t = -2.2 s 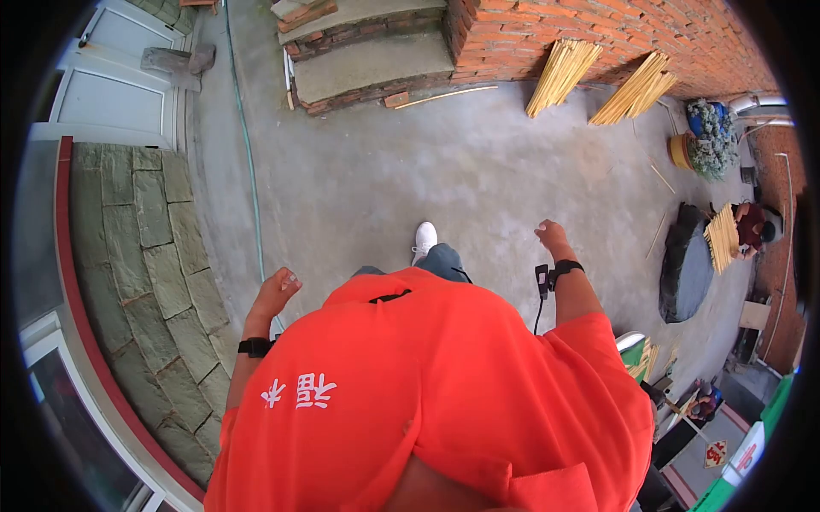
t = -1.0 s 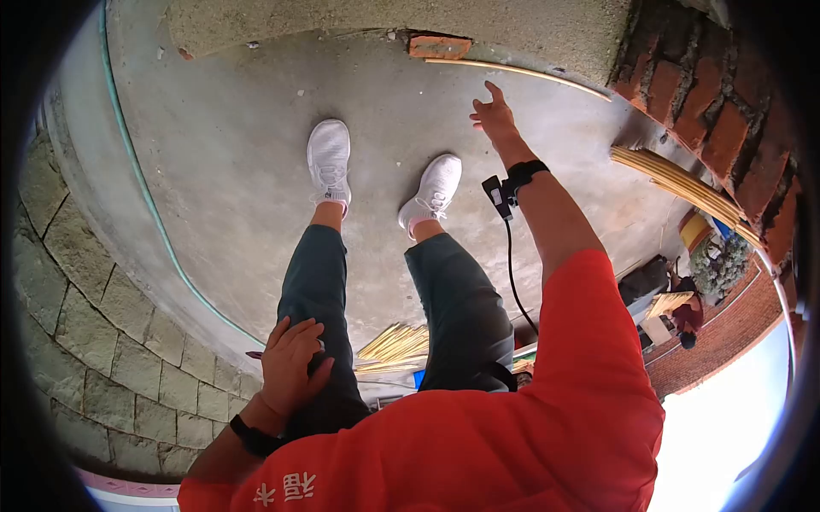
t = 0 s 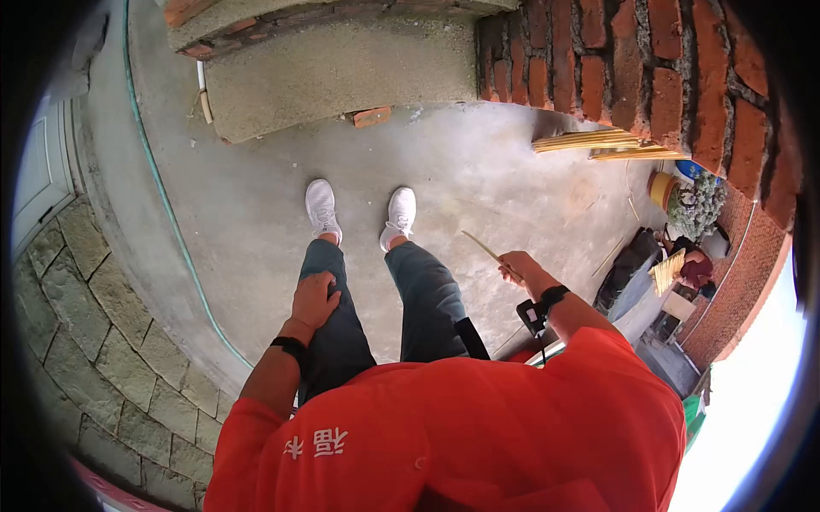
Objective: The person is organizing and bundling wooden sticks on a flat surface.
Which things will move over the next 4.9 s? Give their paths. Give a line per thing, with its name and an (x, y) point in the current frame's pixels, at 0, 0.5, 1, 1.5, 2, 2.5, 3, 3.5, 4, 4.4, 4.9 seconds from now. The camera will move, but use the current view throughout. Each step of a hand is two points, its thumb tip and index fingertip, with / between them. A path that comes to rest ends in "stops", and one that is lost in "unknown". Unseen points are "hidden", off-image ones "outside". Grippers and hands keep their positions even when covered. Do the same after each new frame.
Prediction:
single long wooden stick: (489, 252) (501, 324) (484, 350) (462, 395) (495, 387) (521, 386) (477, 419) (506, 433) (550, 415) (550, 410) (520, 418)
left hand: (339, 291)/(333, 280) (243, 265)/(231, 268) (260, 304)/(247, 317) (549, 277)/(539, 279) (589, 271)/(586, 270) (628, 269)/(629, 264) (621, 324)/(624, 321) (603, 354)/(606, 351) (599, 359)/(603, 355) (590, 381)/(593, 377) (566, 363)/(569, 358)
right hand: (501, 256)/(499, 255) (504, 372)/(502, 377) (460, 383)/(460, 384) (437, 402)/(433, 398) (464, 395)/(461, 390) (480, 406)/(476, 403) (459, 411)/(457, 407) (492, 427)/(485, 425) (532, 421)/(530, 418) (534, 413)/(532, 410) (511, 420)/(510, 418)

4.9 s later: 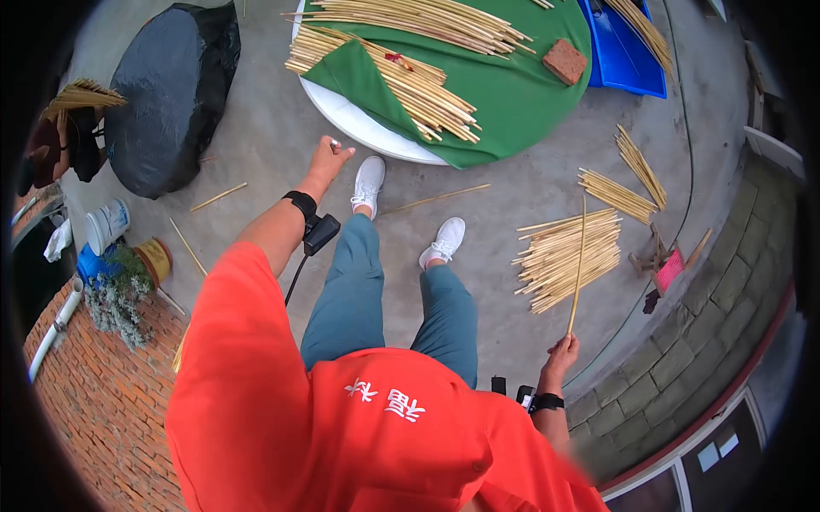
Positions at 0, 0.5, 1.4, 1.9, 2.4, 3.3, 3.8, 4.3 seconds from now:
single long wooden stick: (580, 265) (531, 225) (538, 230) (510, 241) (501, 239) (504, 239) (469, 155) (431, 160)
large bunch of loose wooden sticks: (404, 90) (404, 90) (389, 88) (380, 104) (375, 124) (377, 126) (370, 140) (345, 190)
stick bundle tied with red ribbon: (391, 58) (391, 58) (401, 64) (389, 77) (378, 98) (359, 96) stops
green cloth: (468, 77) (462, 85) (484, 57) stops
left hand: (352, 148)/(336, 144) (379, 85)/(386, 82) (399, 72)/(405, 63) (392, 91)/(403, 76) (382, 111)/(387, 92) (372, 127)/(385, 100) (366, 136)/(373, 126) (337, 188)/(344, 179)
right hand: (568, 331)/(564, 329) (528, 300)/(523, 300) (525, 299)/(519, 302) (502, 304)/(498, 307) (497, 301)/(492, 305) (496, 301)/(491, 304) (498, 273)/(501, 266) (481, 252)/(483, 233)

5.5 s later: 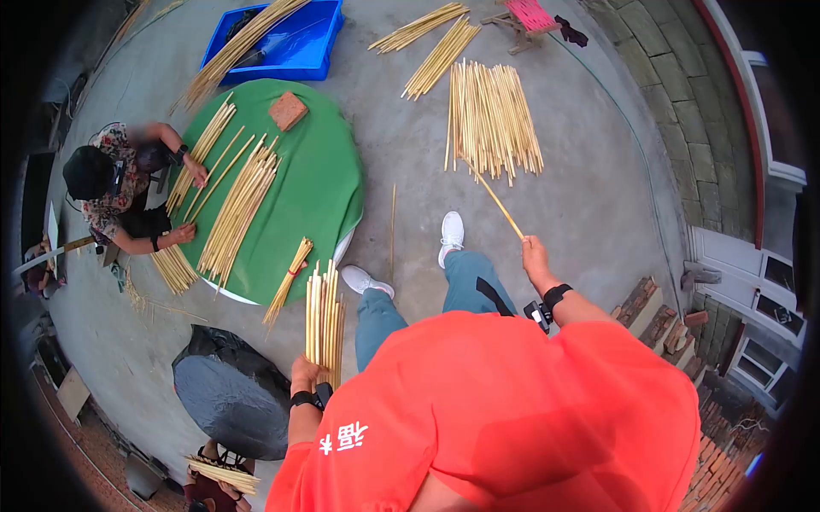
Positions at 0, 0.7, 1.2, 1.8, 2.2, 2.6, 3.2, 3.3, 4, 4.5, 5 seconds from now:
single long wooden stick: (493, 196) (482, 177) (549, 278) (586, 214) (604, 178) (596, 168) (557, 81) (546, 72) (472, 50) stops
large bunch of loose wooden sticks: (323, 330) (363, 229) (407, 170) (473, 154) (521, 137) (550, 136) (574, 142) (586, 149) (623, 150) (611, 160) (611, 160)
left hand: (327, 367)/(314, 356) (410, 279)/(398, 265) (428, 195)/(421, 183) (522, 185)/(508, 174) (587, 156)/(575, 152) (603, 135)/(587, 132) (630, 136)/(616, 139) (642, 143)/(629, 147) (665, 143)/(660, 152) (656, 144)/(650, 156) (671, 128)/(667, 129)
right hand: (522, 237)/(521, 238) (557, 183)/(557, 176) (604, 271)/(600, 273) (637, 273)/(634, 273) (670, 195)/(667, 190) (676, 152)/(672, 150) (639, 44)/(635, 44) (629, 33)/(625, 33) (633, 41)/(625, 39) (640, 45)/(633, 43) (642, 47)/(641, 46)

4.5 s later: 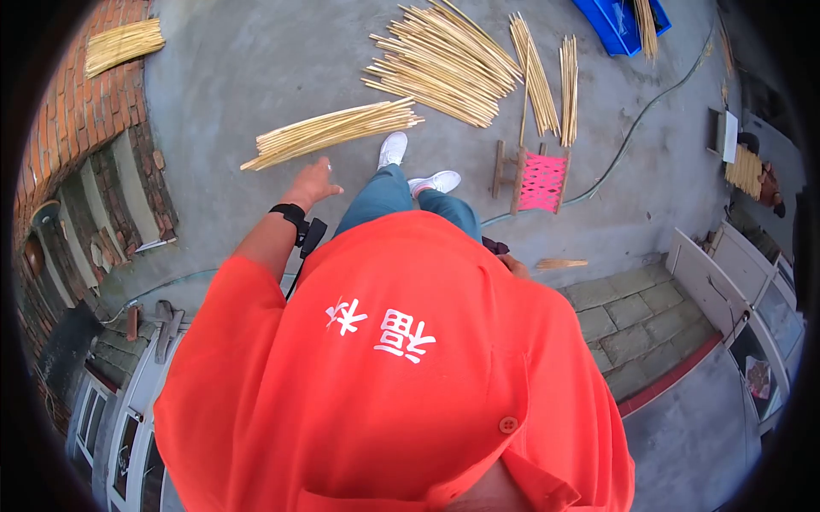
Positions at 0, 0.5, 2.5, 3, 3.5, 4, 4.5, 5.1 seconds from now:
wooden folding stool with pink woven seat: (538, 182) (538, 182) (500, 175) (445, 218) (433, 220) (420, 218) stops
left hand: (337, 187)/(324, 163) (350, 233)/(352, 222) (371, 210)/(367, 208) (367, 212)/(362, 209) (340, 193)/(344, 198) (334, 218)/(332, 221) (314, 219)/(313, 223) (371, 237)/(374, 238)
right hand: (494, 261)/(495, 255) (500, 245)/(502, 244) (503, 192)/(500, 192) (473, 175)/(469, 176) (494, 208)/(494, 207) (481, 146)/(481, 145) (427, 137)/(426, 136) (417, 206)/(416, 202)

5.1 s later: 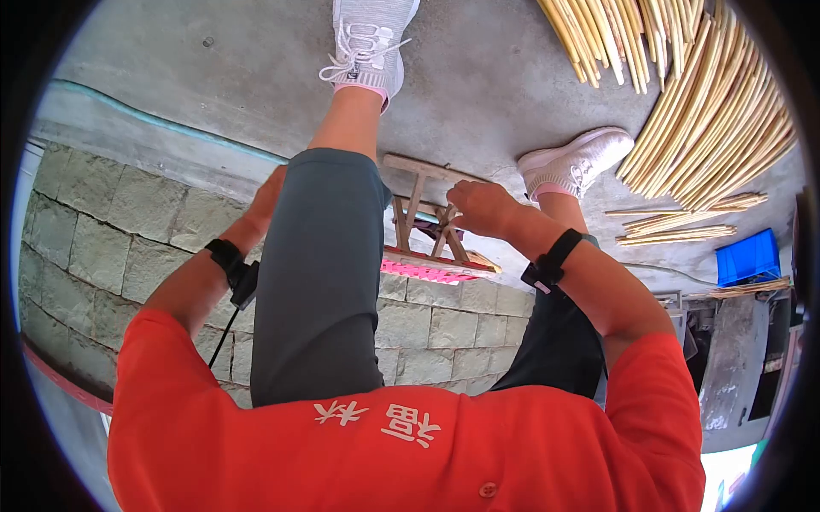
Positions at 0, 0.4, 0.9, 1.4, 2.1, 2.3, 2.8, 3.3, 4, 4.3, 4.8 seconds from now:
large bunch of loose wooden sticks: (615, 32) (615, 32) (615, 32) (615, 32) (615, 32) (615, 32) outside outside hidden hidden hidden
left hand: (308, 185)/(311, 172) (398, 44)/(384, 22) (403, 35)/(384, 14) (401, 68)/(389, 44) (290, 196)/(282, 159) (350, 107)/(392, 44) outside outside unknown
right hand: (455, 221)/(458, 201) (546, 114)/(553, 101) unknown

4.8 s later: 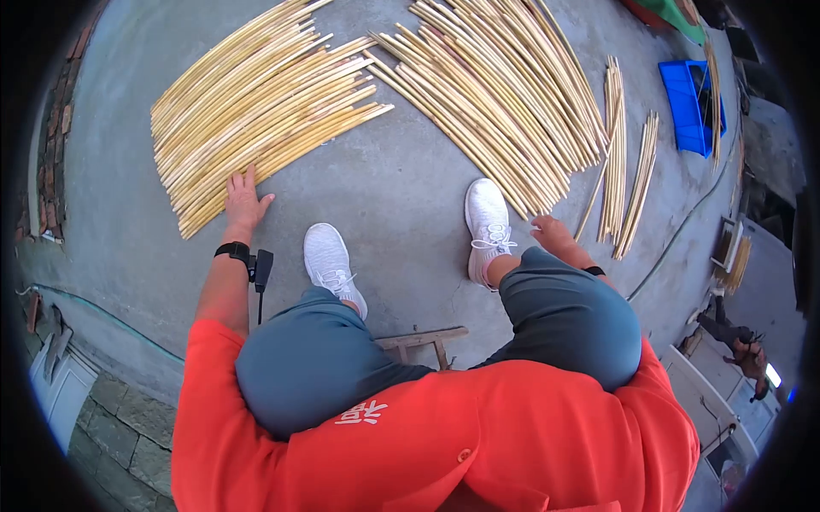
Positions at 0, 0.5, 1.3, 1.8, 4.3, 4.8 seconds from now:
left hand: (269, 195)/(251, 163) (263, 278)/(253, 256) (216, 467)/(182, 447) (201, 456)/(177, 438) unknown
right hand: (531, 229)/(533, 221) (566, 199)/(571, 190) (599, 248)/(603, 245) (612, 218)/(622, 213) (590, 207)/(597, 213) (595, 213)/(595, 215)

